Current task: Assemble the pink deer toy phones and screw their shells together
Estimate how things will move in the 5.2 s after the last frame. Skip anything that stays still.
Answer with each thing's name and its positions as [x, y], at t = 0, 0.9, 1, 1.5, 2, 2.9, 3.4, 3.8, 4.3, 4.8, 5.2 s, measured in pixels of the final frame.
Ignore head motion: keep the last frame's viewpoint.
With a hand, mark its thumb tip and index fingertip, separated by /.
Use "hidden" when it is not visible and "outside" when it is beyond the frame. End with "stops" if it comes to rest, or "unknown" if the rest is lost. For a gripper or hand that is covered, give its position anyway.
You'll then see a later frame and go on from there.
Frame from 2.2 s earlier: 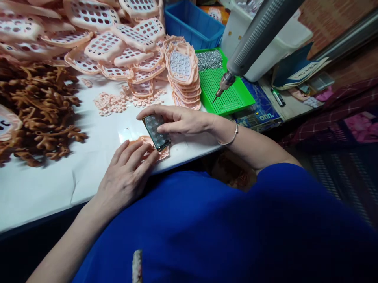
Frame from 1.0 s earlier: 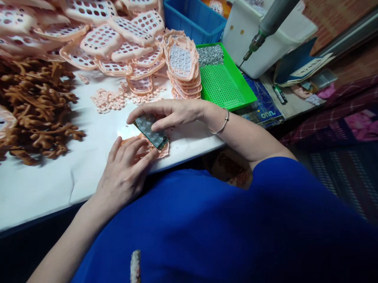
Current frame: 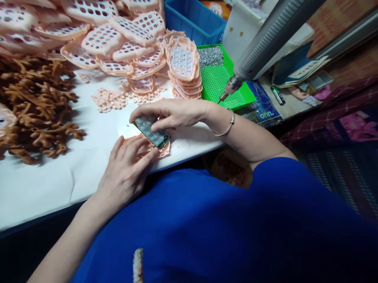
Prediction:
green circuit board: [151, 131] [151, 132] [151, 132] [151, 130] [149, 133] [142, 143] [145, 149] stops
pink phone front shell: [150, 147] [150, 147] [150, 147] [150, 147] [149, 148] [142, 148] [142, 152] stops
left hand: [146, 161]/[160, 151] [145, 163]/[160, 151] [145, 163]/[159, 151] [146, 161]/[161, 150] [146, 161]/[159, 150] [146, 161]/[113, 125] [139, 161]/[114, 127] [137, 162]/[108, 128] [138, 162]/[110, 128] stops
right hand: [147, 131]/[130, 128] [147, 132]/[128, 130] [149, 131]/[130, 129] [143, 129]/[138, 135] [138, 132]/[125, 132] [141, 141]/[116, 136] [143, 155]/[137, 144] [143, 155]/[135, 143] [143, 157]/[135, 145] stops

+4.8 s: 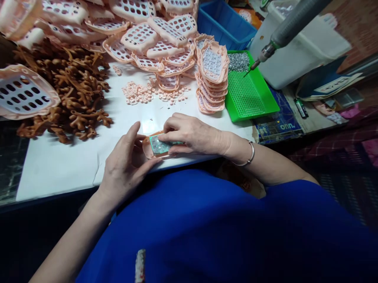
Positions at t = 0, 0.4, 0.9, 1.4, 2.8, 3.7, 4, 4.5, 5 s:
green circuit board: [165, 144] [165, 144] [165, 144] [165, 143] [174, 142] [217, 131] [218, 131] [222, 131] [219, 131]
pink phone front shell: [164, 149] [164, 148] [165, 147] [164, 147] [176, 144] [217, 134] [218, 133] [223, 132] [219, 133]
gray electric screwdriver: [297, 22] [297, 22] [297, 22] [297, 22] [297, 22] [357, 25] [359, 25] [369, 25] [315, 43]
left hand: [159, 156]/[141, 120] [158, 156]/[143, 120] [158, 156]/[143, 119] [159, 156]/[142, 119] [169, 151]/[183, 143] [210, 141]/[225, 133] [209, 142]/[223, 135] [216, 142]/[232, 135] [213, 143]/[220, 134]
right hand: [165, 151]/[158, 142] [165, 150]/[157, 141] [165, 149]/[157, 140] [164, 150]/[159, 141] [340, 86]/outside [333, 40]/[298, 54] [336, 43]/[293, 57] [350, 21]/[328, 41] [306, 55]/[270, 80]

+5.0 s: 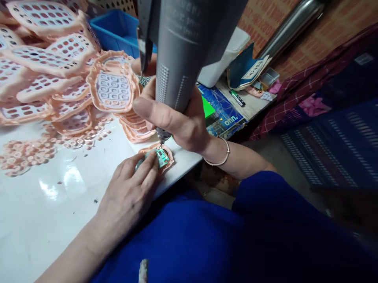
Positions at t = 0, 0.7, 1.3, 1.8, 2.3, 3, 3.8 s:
gray electric screwdriver: [184, 51] [191, 56] [196, 55] [200, 54] stops
left hand: [155, 175]/[159, 161] [153, 175]/[159, 161] [149, 178]/[161, 155] [146, 178]/[161, 158] [148, 175]/[159, 160] stops

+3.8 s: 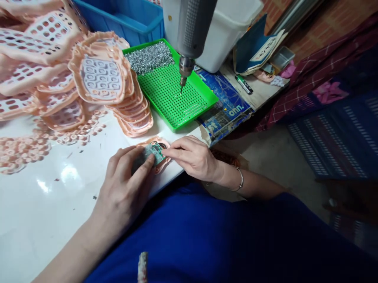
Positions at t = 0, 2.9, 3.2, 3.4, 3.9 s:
gray electric screwdriver: [196, 28] [161, 34] [149, 27] outside outside
right hand: [170, 154]/[161, 153] [90, 92]/[107, 55] [50, 98]/[97, 71] unknown

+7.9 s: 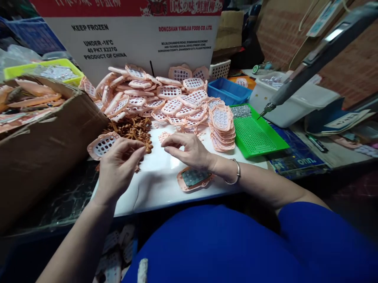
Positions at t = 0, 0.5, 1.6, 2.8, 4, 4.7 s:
green circuit board: [196, 176] [196, 176] [201, 174] [203, 174] hidden hidden
pink phone front shell: [196, 178] [196, 178] [201, 175] [203, 175] hidden [193, 138]
brown toy antler: [144, 147] [175, 142] [211, 160] [207, 163] hidden hidden
brown toy antler: hidden [183, 156] hidden [216, 174] hidden hidden
left hand: [145, 146]/[144, 149] [186, 149]/[181, 147] [202, 180]/[204, 168] [203, 180]/[204, 167] unknown
right hand: [163, 148]/[161, 149] [197, 148]/[193, 147] [212, 171]/[214, 170] [207, 161]/[207, 158] [210, 148]/[203, 131] [219, 109]/[231, 96]

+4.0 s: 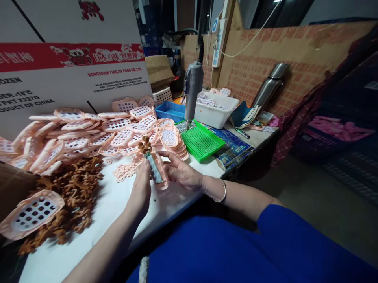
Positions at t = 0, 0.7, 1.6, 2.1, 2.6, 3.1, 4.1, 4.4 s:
pink phone front shell: hidden [143, 163] [144, 167] [147, 174] [152, 173] [152, 173] [160, 186] [158, 184]
brown toy antler: hidden hidden hidden [130, 164] [133, 169] [132, 169] [156, 166] [147, 169]
pink phone back shell: hidden [167, 124] [161, 128] [152, 162] [151, 167] [151, 168] [160, 181] [158, 179]
right hand: [155, 168]/[151, 154] [160, 131]/[168, 117] [154, 139]/[165, 119] [143, 177]/[147, 148] [143, 191]/[147, 154] [148, 192]/[144, 159] [160, 179]/[160, 173] [162, 179]/[161, 175]

